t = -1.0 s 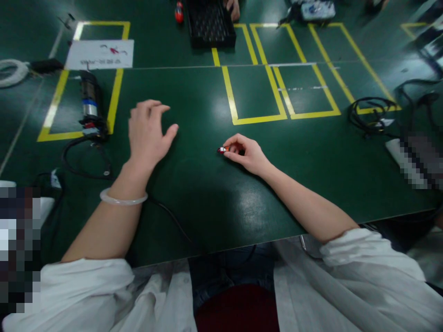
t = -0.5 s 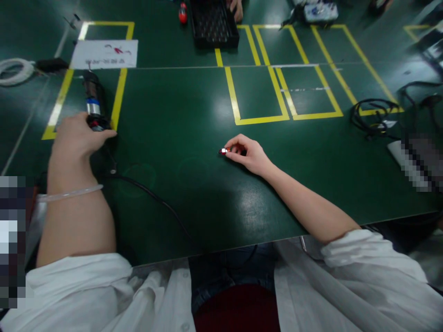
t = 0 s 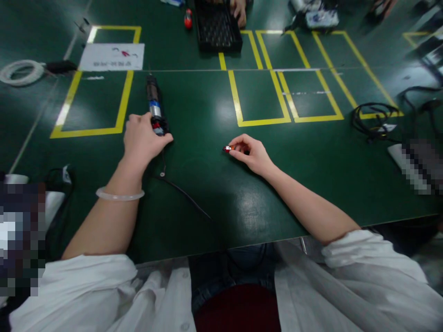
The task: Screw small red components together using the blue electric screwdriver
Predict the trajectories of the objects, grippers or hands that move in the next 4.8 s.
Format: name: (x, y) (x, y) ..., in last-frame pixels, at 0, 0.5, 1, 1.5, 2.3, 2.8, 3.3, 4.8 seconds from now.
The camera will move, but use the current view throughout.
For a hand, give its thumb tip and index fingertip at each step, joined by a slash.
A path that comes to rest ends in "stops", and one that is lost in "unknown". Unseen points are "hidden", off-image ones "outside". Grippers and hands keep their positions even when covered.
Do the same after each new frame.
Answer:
black and blue electric screwdriver: (154, 103) (227, 127) (228, 127) (226, 125) (117, 102) (112, 103) stops
small red and orange component: (230, 148) (230, 151) (227, 153) (220, 153) (123, 127) (121, 126) (192, 129) (227, 154)
left hand: (172, 135)/(154, 118) (225, 163)/(222, 136) (226, 163)/(222, 136) (223, 155)/(218, 131) (141, 124)/(117, 113) (130, 129)/(112, 121) (193, 133)/(193, 129) (229, 159)/(227, 152)
right hand: (229, 153)/(230, 147) (231, 155)/(233, 154) (230, 154)/(230, 157) (230, 155)/(228, 152) (230, 156)/(226, 152) (230, 156)/(226, 153) (230, 156)/(227, 153) (227, 155)/(230, 151)

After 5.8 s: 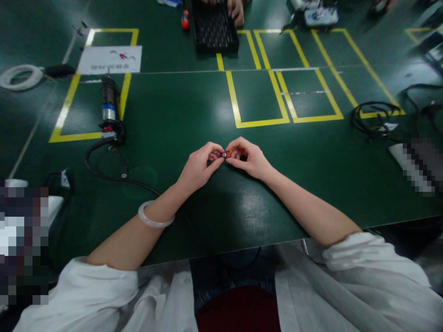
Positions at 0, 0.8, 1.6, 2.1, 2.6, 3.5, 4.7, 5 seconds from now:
black and blue electric screwdriver: (109, 106) (109, 106) (109, 106) (137, 109) (163, 111) (220, 131) (134, 108) (118, 104)
small red and orange component: (226, 155) (227, 154) (226, 155) (226, 156) (227, 154) (222, 158) (143, 133) (125, 127)
left hand: (224, 159)/(224, 155) (225, 158)/(224, 155) (182, 134)/(178, 123) unknown
right hand: (226, 161)/(226, 153) (227, 159)/(227, 154) (226, 160)/(226, 154) (226, 160)/(226, 155) (226, 158)/(227, 152) (226, 160)/(224, 161) stops

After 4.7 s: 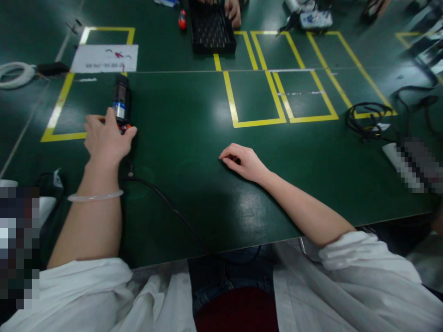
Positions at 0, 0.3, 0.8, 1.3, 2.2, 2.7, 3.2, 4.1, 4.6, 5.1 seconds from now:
black and blue electric screwdriver: (130, 107) (113, 103) (112, 103) (111, 103) (111, 103) (111, 103) (111, 103) (111, 103) (126, 105) (136, 107)
small red and orange component: (139, 133) (120, 127) (115, 124) (215, 151) (221, 156) stops
right hand: (224, 160)/(221, 162) (224, 159)/(221, 162) (224, 159)/(221, 161) (224, 161)/(218, 154) (222, 161)/(222, 155) stops

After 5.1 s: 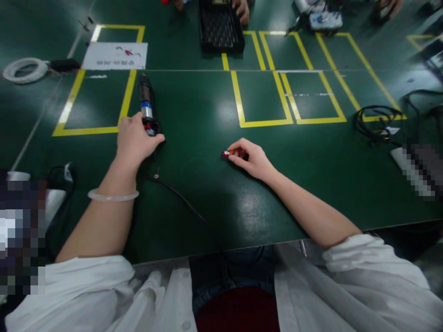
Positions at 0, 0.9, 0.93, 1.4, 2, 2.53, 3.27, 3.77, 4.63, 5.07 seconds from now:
black and blue electric screwdriver: (146, 104) (226, 130) (226, 130) (226, 129) (227, 130) (225, 129) (124, 100) (119, 100) (109, 100) (109, 100)
small red and orange component: (228, 153) (227, 156) (227, 156) (225, 156) (224, 156) (222, 155) (126, 124) (116, 119) (97, 110) (228, 157)
left hand: (165, 138)/(149, 121) (221, 163)/(218, 136) (221, 163)/(219, 136) (221, 164)/(217, 136) (221, 163)/(218, 136) (222, 158)/(217, 133) (142, 126)/(119, 109) unknown

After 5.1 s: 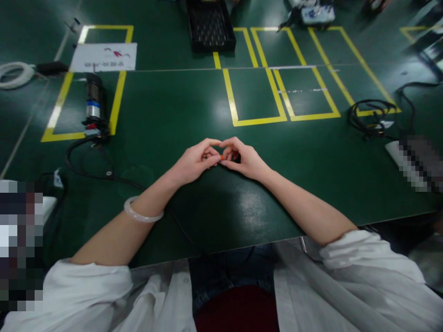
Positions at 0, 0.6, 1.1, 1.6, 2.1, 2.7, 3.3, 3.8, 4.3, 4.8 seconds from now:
black and blue electric screwdriver: (93, 103) (93, 103) (93, 103) (93, 103) (93, 103) (93, 103) (111, 104) (191, 118) (216, 129) (216, 130)
left hand: (222, 158)/(223, 146) (223, 158)/(222, 159) (223, 160)/(220, 153) (223, 161)/(217, 150) (222, 158)/(220, 154) (113, 122)/(77, 108) (141, 133)/(115, 120) (200, 153)/(189, 129) (216, 164)/(212, 138) (222, 161)/(213, 135)

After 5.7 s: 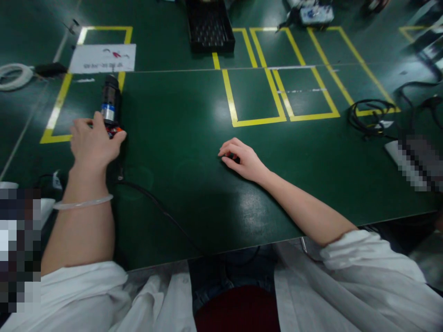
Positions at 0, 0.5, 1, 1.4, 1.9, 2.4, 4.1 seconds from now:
black and blue electric screwdriver: (109, 106) (95, 106) (94, 106) (94, 106) (94, 106) (94, 106) (114, 107)
small red and orange component: (116, 130) (96, 124) (207, 150) (221, 156) stops
left hand: (129, 131)/(106, 117) (107, 128)/(99, 126) (207, 146)/(212, 136) (213, 148)/(218, 150) (222, 161)/(218, 159) (222, 161)/(217, 158) (145, 139)/(129, 126)

